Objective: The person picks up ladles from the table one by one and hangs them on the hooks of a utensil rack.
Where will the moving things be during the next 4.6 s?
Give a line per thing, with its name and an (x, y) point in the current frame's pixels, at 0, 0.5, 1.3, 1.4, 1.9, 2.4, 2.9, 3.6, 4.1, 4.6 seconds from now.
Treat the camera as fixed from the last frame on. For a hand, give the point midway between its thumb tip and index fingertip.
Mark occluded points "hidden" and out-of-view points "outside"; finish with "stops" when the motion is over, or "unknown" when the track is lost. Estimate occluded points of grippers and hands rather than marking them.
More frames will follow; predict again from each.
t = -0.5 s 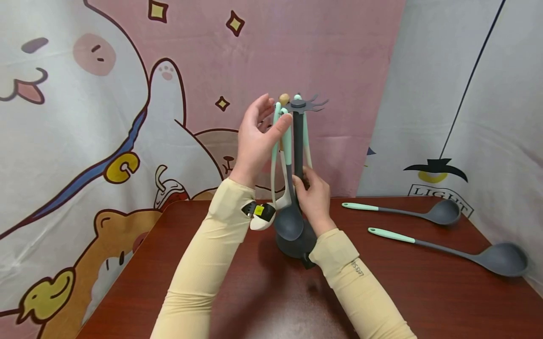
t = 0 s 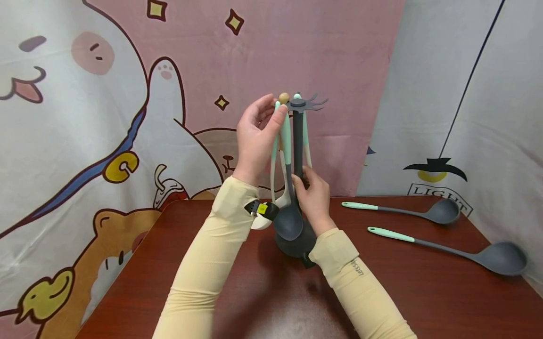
right hand: (296, 173) (296, 173) (298, 173) (298, 174) (305, 183) (311, 193) (321, 202) (340, 215) (366, 225) (399, 232)

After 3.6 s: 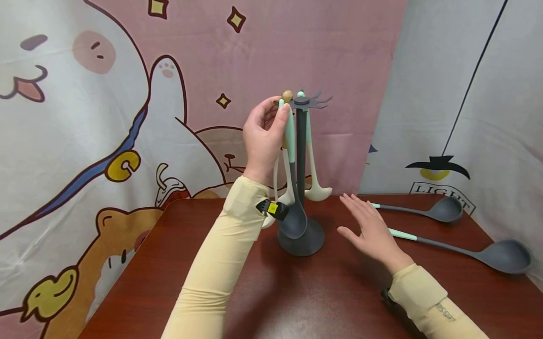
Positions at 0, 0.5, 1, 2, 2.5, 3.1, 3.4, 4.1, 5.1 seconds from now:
grey ladle with mint handle: (452, 248) (452, 248) (452, 248) (452, 248) (452, 248) (444, 245) (444, 245) (444, 245) (422, 239)
right hand: (343, 214) (368, 224) (401, 230) (419, 236) (427, 241) (434, 244) (434, 245) (433, 244) (410, 238)

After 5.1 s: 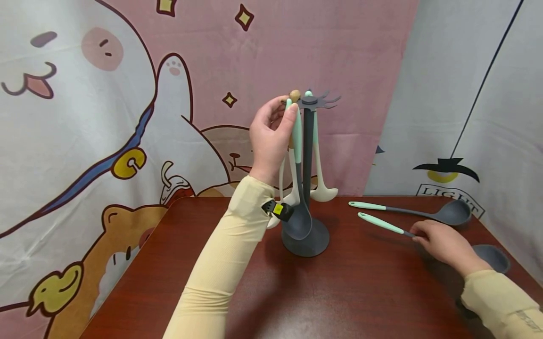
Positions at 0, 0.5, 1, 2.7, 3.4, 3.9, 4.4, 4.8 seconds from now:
grey ladle with mint handle: (433, 243) (417, 237) (404, 228) (373, 199) (369, 182) (367, 170) (364, 159) (357, 157)
right hand: (418, 241) (403, 232) (394, 223) (374, 195) (373, 180) (370, 168) (367, 159) (361, 157)

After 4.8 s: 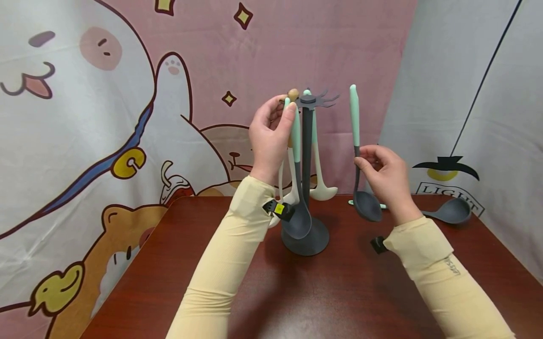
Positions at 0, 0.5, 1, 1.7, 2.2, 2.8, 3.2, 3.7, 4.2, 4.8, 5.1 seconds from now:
grey ladle with mint handle: (357, 155) (354, 156) (350, 158) (345, 159) (341, 161) (334, 163) (322, 163) stops
right hand: (361, 155) (357, 156) (354, 158) (348, 159) (343, 161) (335, 164) (337, 163) (343, 169) (344, 183) (348, 195) (351, 200)

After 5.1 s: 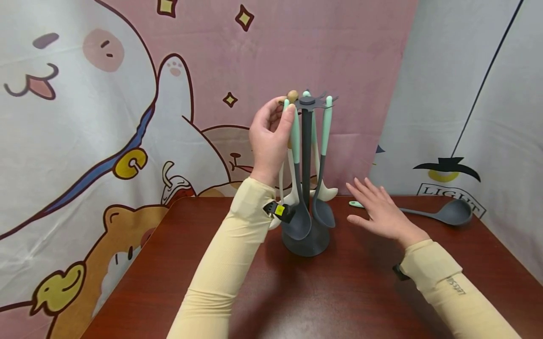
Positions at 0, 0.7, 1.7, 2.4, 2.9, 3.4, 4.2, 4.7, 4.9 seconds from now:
right hand: (351, 201) (365, 202) (386, 206) (391, 208) (400, 210) (405, 211) stops

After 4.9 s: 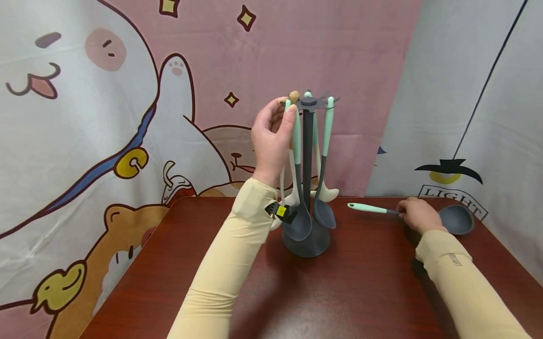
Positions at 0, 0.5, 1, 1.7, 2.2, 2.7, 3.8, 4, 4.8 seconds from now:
grey ladle with mint handle: (410, 215) (405, 208) (399, 205) (390, 198) (384, 187) (376, 179) (368, 168) (366, 167) (351, 168)
right hand: (404, 215) (399, 207) (395, 201) (392, 195) (386, 188) (379, 181) (369, 173) (367, 173) (353, 175)

